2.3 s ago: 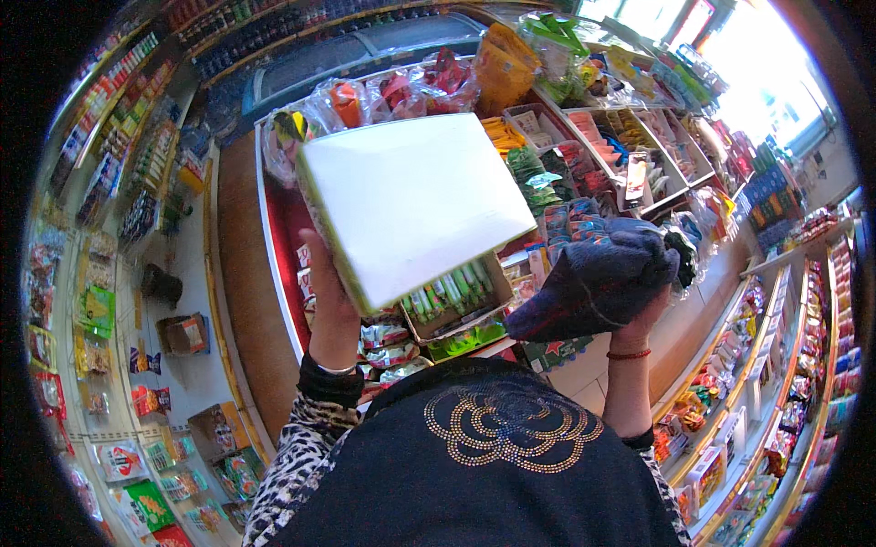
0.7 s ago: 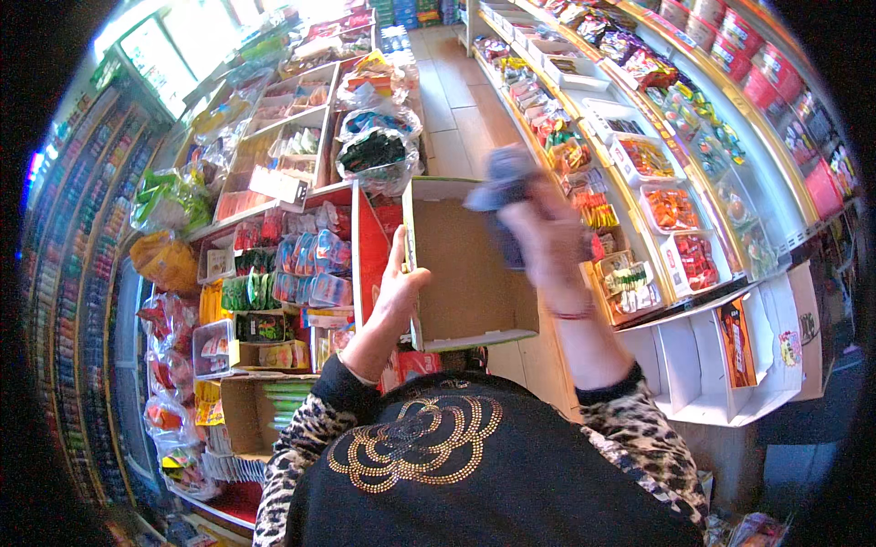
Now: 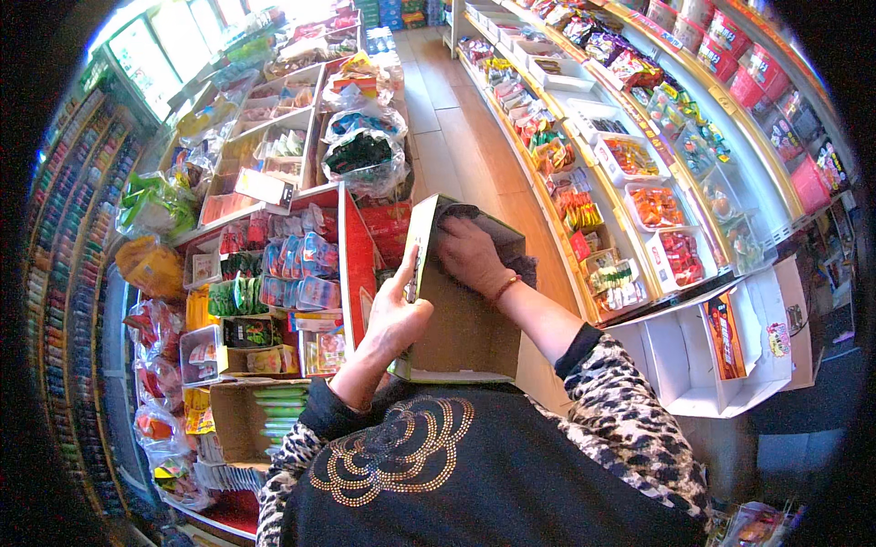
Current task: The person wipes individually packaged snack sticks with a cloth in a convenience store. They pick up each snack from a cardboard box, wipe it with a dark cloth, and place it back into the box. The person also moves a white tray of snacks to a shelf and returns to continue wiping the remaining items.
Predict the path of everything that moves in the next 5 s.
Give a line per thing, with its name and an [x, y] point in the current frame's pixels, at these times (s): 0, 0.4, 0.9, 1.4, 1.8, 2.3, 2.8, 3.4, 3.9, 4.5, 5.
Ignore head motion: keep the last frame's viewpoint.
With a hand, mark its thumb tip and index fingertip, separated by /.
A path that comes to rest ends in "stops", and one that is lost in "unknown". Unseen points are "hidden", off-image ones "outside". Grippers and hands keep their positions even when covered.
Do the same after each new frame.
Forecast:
green and white cardboard display box: [463, 290] [467, 295] [458, 278] [442, 261] [405, 271] [271, 292] [292, 328] stops
dark blue cloth: [490, 239] [505, 304] [446, 252] [477, 324] [409, 346] [421, 308] [418, 295] [425, 283] [410, 280] [334, 305] [319, 349]
left hand: [415, 309]/[408, 249] [427, 313]/[422, 252] [413, 309]/[401, 249] [380, 301]/[371, 246] [353, 304]/[340, 262] [268, 333]/[242, 330] [286, 360]/[255, 366] [285, 230]/[287, 212] [236, 238]/[228, 218] [280, 332]/[279, 318] [268, 396]/[269, 386]
right hand: [445, 249]/[442, 241] [489, 276]/[496, 278] [423, 255]/[425, 243] [452, 307]/[457, 300] [408, 346]/[402, 329] [437, 286]/[409, 288] [429, 277]/[406, 283] [430, 271]/[414, 278] [413, 267]/[396, 272] [320, 261]/[318, 271] [321, 306]/[300, 326]

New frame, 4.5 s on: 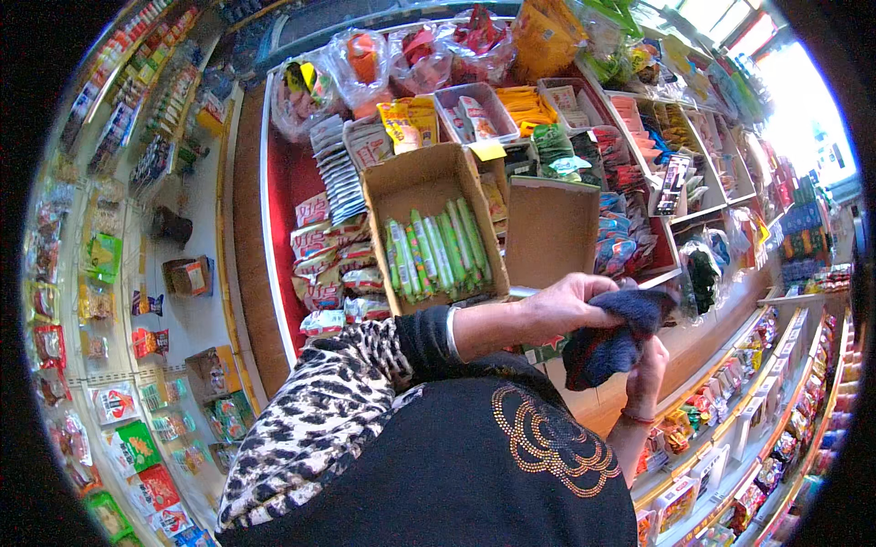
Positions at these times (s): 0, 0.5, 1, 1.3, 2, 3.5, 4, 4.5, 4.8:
dark blue cloth: [612, 335] [573, 332] [587, 359] [577, 334] [536, 348] [625, 390] [605, 364] [578, 317] [616, 336]
green snack stick: hidden hidden [443, 252] [461, 255] [501, 279] [547, 294] stops
green snack stick: hidden hidden hidden hidden hidden hidden [427, 263] [554, 321] [594, 339]
left hand: [620, 325]/[627, 313] [528, 293]/[534, 286] [430, 223]/[427, 205] [445, 225]/[445, 218] [484, 256]/[495, 239] [550, 266]/[553, 259] [425, 251]/[446, 239] [553, 315]/[567, 305] [563, 343]/[580, 328]
right hand: [659, 327]/[642, 313] [625, 343]/[598, 310] [643, 378]/[619, 340] [626, 355]/[602, 311] [523, 375]/[526, 327] [656, 389]/[661, 375] [633, 362]/[640, 339] [566, 325]/[572, 308] [657, 316]/[659, 306]

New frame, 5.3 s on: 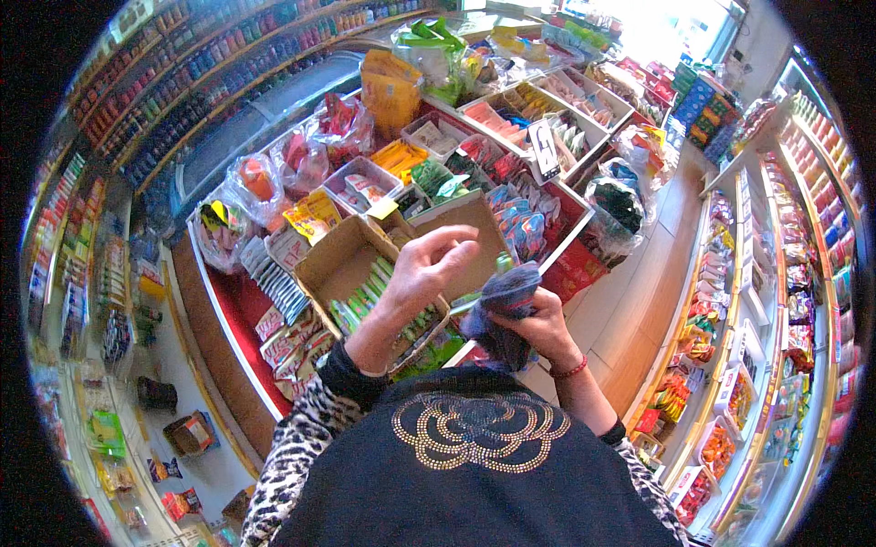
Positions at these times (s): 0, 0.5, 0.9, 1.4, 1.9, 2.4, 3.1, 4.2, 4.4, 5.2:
dark blue cloth: [501, 312] [548, 343] [577, 351] [569, 350] [559, 349] [546, 347] [498, 312] [518, 332] [561, 358] [571, 355]
green snack stick: [504, 268] [500, 277] [475, 261] [477, 284] stops
green snack stick: hidden hidden hidden hidden hidden [401, 301] [484, 279] [504, 304] [507, 236] [474, 276]
left hand: [475, 259]/[481, 254] [464, 238]/[469, 246] [462, 263]/[461, 254] [424, 265]/[424, 260] [409, 292]/[389, 274] [400, 303]/[394, 287] [460, 317]/[462, 286] [516, 275]/[510, 282] [468, 220]/[468, 226] [442, 255]/[444, 251]
right hand: [491, 317]/[491, 300] [556, 355]/[549, 338] [588, 354]/[583, 340] [579, 351]/[572, 336] [566, 351]/[558, 335] [552, 352]/[543, 335] [497, 312]/[492, 290] [515, 348]/[507, 334] [560, 364]/[552, 348] [573, 360]/[571, 343]

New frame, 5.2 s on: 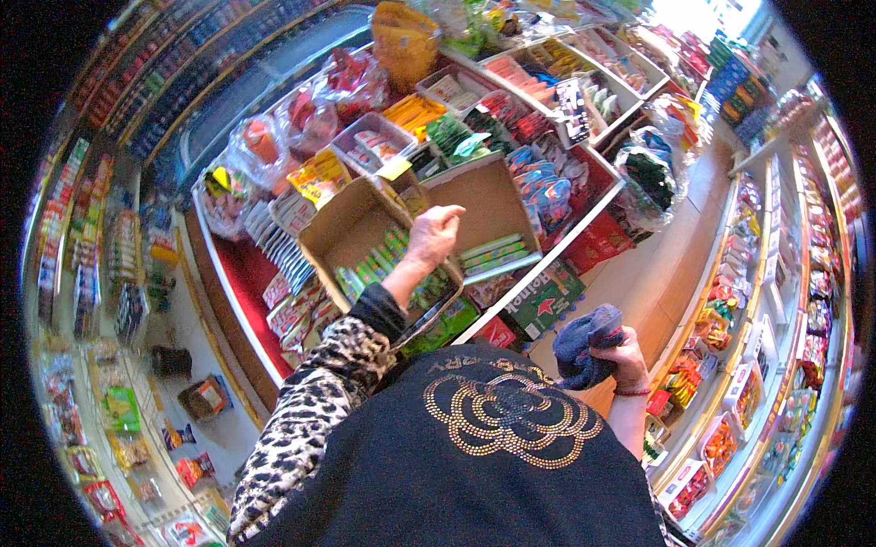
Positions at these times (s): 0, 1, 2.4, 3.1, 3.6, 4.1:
dark blue cloth: [589, 346] [559, 345] [534, 308] [590, 357] [591, 351] [568, 340]
green snack stick: hidden [415, 259] [551, 251] [508, 210] [491, 238] [491, 238]
left hand: [456, 222]/[459, 217] [424, 273]/[405, 239] [502, 301]/[522, 279] [484, 221]/[479, 214] [470, 232]/[482, 216] [416, 257]/[406, 240]
right hand: [590, 352]/[590, 333] [565, 351]/[559, 331] [519, 308]/[521, 287] [588, 357]/[588, 337] [588, 351]/[588, 336] [567, 342]/[565, 324]

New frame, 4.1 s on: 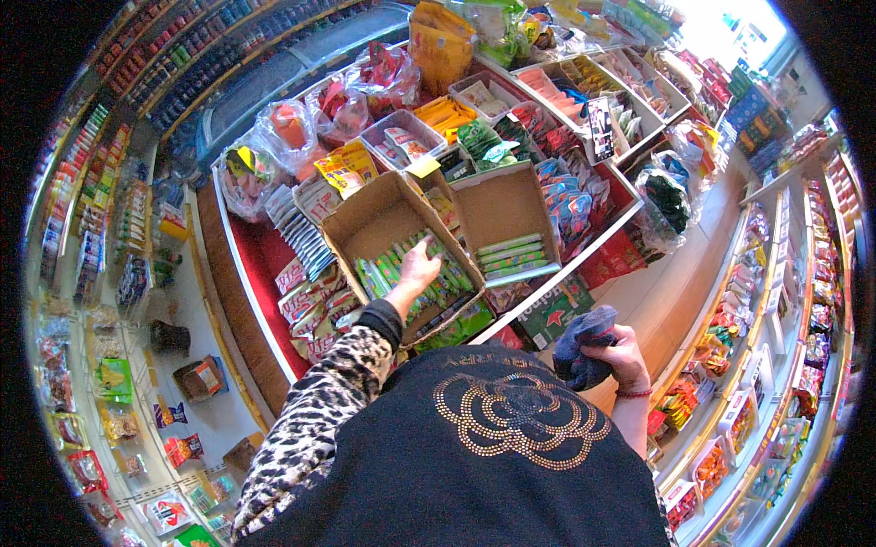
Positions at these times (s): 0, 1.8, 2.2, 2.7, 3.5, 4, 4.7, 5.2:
dark blue cloth: [584, 347] [556, 327] [579, 294] [647, 321] [628, 336] [614, 337] [614, 347] [557, 291]
green snack stick: [433, 263] [507, 238] [540, 303] [547, 250] [510, 242] stops
green snack stick: hidden hidden hidden hidden hidden hidden [438, 266] [499, 258]
left hand: [438, 256]/[428, 239] [517, 241]/[536, 244] [549, 313]/[549, 293] [531, 269]/[530, 254] [494, 233]/[503, 227] [419, 244]/[414, 230] [436, 249]/[434, 242] [513, 254]/[506, 252]
right hand: [584, 349]/[583, 332] [543, 343]/[541, 318] [557, 303]/[566, 279] [680, 301]/[680, 285] [656, 314]/[651, 304] [642, 311]/[638, 300] [639, 320]/[638, 304] [547, 320]/[544, 295]

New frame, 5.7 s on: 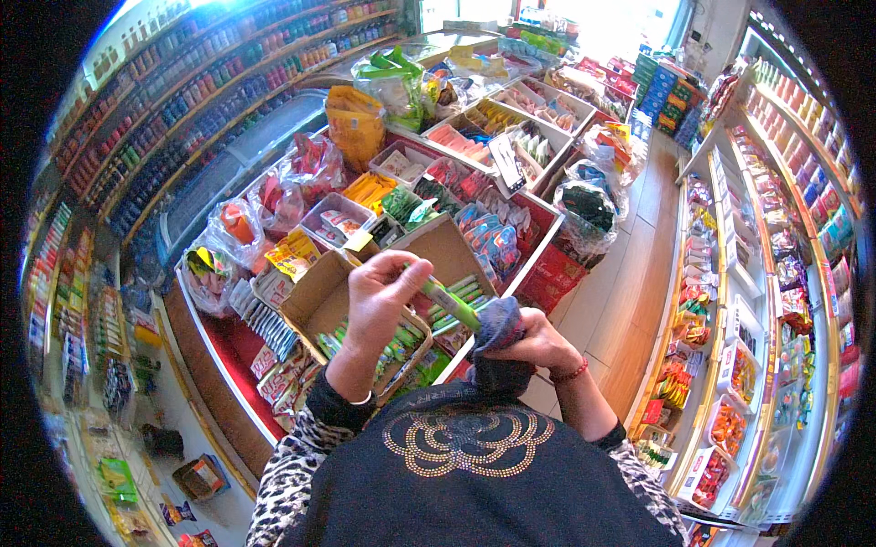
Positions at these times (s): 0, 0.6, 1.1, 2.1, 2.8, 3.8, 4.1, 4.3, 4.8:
dark blue cloth: [500, 342] [523, 324] [527, 328] [570, 326] [546, 334] [494, 335] [521, 337] [516, 317] [573, 330]
green snack stick: [450, 302] [449, 275] [494, 328] [446, 282] stops
green snack stick: hidden hidden hidden hidden [389, 315] [441, 278] [404, 242] [480, 316] [466, 281]
left hand: [430, 268]/[430, 270] [455, 297]/[453, 296] [495, 341]/[490, 331] [383, 300]/[376, 305] [367, 298]/[367, 298] [445, 288]/[462, 273] [419, 272]/[427, 264] [473, 331]/[471, 309] [456, 300]/[454, 289]
right hand: [484, 354]/[477, 335] [527, 314]/[525, 293] [541, 285]/[540, 280] [617, 286]/[590, 284] [577, 299]/[556, 286] [481, 346]/[475, 328] [521, 325]/[513, 305] [512, 307]/[509, 290] [619, 286]/[607, 275]

